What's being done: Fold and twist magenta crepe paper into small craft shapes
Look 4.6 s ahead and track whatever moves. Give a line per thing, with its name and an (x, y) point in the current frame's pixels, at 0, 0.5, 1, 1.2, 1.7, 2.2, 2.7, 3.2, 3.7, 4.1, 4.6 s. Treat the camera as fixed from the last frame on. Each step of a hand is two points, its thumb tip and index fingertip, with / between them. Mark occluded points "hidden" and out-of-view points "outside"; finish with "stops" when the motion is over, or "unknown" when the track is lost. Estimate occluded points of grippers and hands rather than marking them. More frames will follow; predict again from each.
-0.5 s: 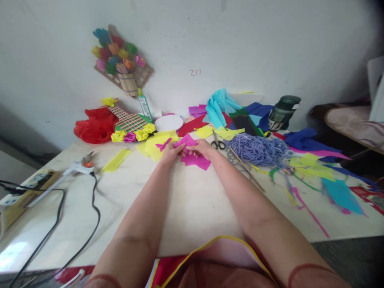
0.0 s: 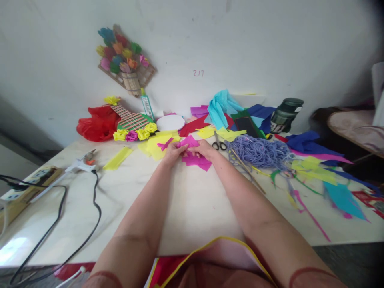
left hand: (190, 145)/(187, 149) (187, 143)/(182, 150) (188, 144)/(182, 149) (189, 146)/(183, 149) (183, 140)/(182, 148) (188, 148)/(184, 151) (187, 148)/(187, 147) (184, 149)/(186, 145) (183, 148)/(186, 145) (187, 150)/(186, 145) (186, 149)/(184, 144)

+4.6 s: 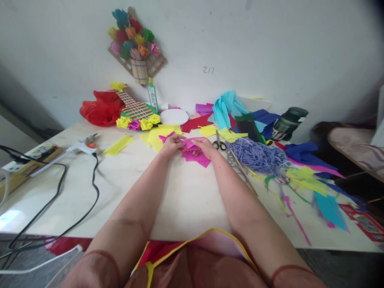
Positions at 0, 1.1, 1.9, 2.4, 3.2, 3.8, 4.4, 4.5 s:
left hand: (187, 144)/(185, 139) (186, 144)/(187, 142) (187, 145)/(186, 136) (190, 144)/(184, 145) (189, 139)/(187, 142) (184, 134)/(182, 144) (189, 141)/(183, 144) (190, 141)/(184, 144)

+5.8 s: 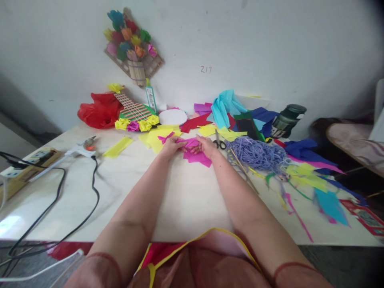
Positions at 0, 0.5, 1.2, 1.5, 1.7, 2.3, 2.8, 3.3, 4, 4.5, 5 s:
left hand: (189, 143)/(184, 143) (190, 143)/(185, 143) (187, 144)/(186, 142) (186, 144)/(186, 141) (185, 144)/(186, 141) (183, 140)/(186, 141) (185, 145)/(186, 143) (185, 146)/(187, 143) (191, 143)/(186, 146) (185, 137)/(181, 139) (184, 133)/(182, 141)
right hand: (193, 136)/(192, 142) (189, 144)/(190, 145) (190, 143)/(190, 141) (192, 143)/(191, 140) (192, 143)/(192, 140) (196, 142)/(193, 141) (190, 141)/(192, 141) (188, 144)/(194, 148) (190, 144)/(193, 148) (193, 142)/(197, 146) (194, 137)/(196, 142)

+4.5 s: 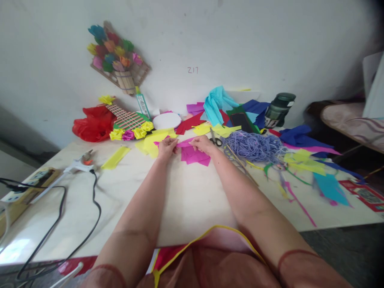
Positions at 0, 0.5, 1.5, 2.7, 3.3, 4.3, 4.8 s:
magenta crepe paper piece: (185, 143) (185, 141) (180, 143) (178, 143) (179, 139) (173, 137) (169, 141)
left hand: (180, 140)/(177, 142) (178, 136)/(178, 143) (182, 139)/(180, 145) (173, 135)/(172, 142) (177, 135)/(175, 139) (173, 138)/(173, 140) (172, 144)/(170, 143)
right hand: (189, 143)/(193, 147) (189, 138)/(192, 142) (184, 146)/(185, 150) (182, 146)/(186, 150) (183, 143)/(186, 147) (189, 140)/(189, 144) (191, 140)/(191, 143)

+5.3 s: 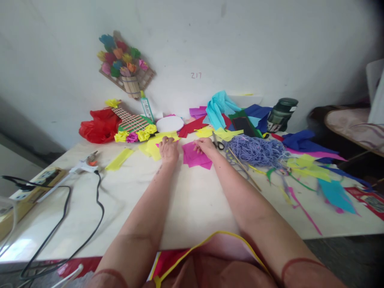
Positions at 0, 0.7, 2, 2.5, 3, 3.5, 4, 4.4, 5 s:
magenta crepe paper sheet: (194, 154) (194, 154) (194, 154) (191, 155) (194, 141) (186, 151) (182, 153) (184, 151) (187, 153)
left hand: (175, 146)/(179, 146) (184, 148)/(179, 140) (183, 142)/(185, 149) (186, 146)/(186, 152) (184, 142)/(185, 149) (180, 140)/(183, 136) (185, 144)/(185, 141) (186, 145)/(187, 144) (188, 149)/(189, 149)
right hand: (195, 142)/(194, 145) (197, 143)/(197, 146) (192, 157)/(194, 154) (195, 152)/(193, 151) (198, 135)/(198, 137) (193, 138)/(194, 138) (189, 143)/(194, 144) (193, 140)/(196, 144) (193, 145)/(197, 146)

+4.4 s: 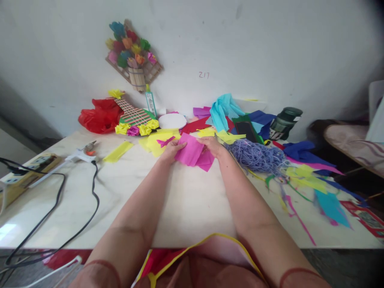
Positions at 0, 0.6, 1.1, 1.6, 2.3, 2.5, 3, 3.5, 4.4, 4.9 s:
right hand: (195, 139)/(197, 144) (195, 145)/(198, 146) (196, 146)/(198, 147) (195, 146)/(197, 147) (195, 147)/(196, 145) (195, 147)/(196, 145) (197, 146)/(195, 144) (198, 147)/(196, 145) (198, 146)/(196, 146) (194, 148)/(195, 145)

